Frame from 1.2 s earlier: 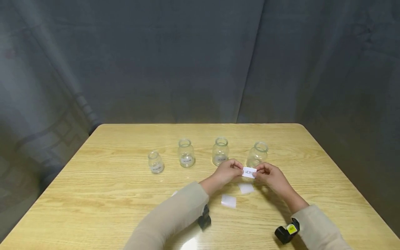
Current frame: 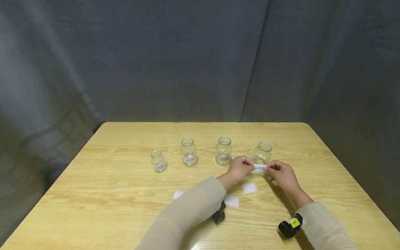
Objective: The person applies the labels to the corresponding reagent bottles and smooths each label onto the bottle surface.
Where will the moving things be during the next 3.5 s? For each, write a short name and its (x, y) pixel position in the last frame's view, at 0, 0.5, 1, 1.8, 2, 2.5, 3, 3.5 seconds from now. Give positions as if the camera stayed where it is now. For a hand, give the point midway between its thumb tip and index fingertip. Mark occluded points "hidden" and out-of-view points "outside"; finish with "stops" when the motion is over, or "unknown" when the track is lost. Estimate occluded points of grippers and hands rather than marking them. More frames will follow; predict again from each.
left hand: (257, 168) (259, 167) (260, 165) (259, 165) (259, 165) (259, 161) stops
right hand: (269, 169) (271, 168) (270, 167) (270, 166) (271, 167) (272, 160) stops

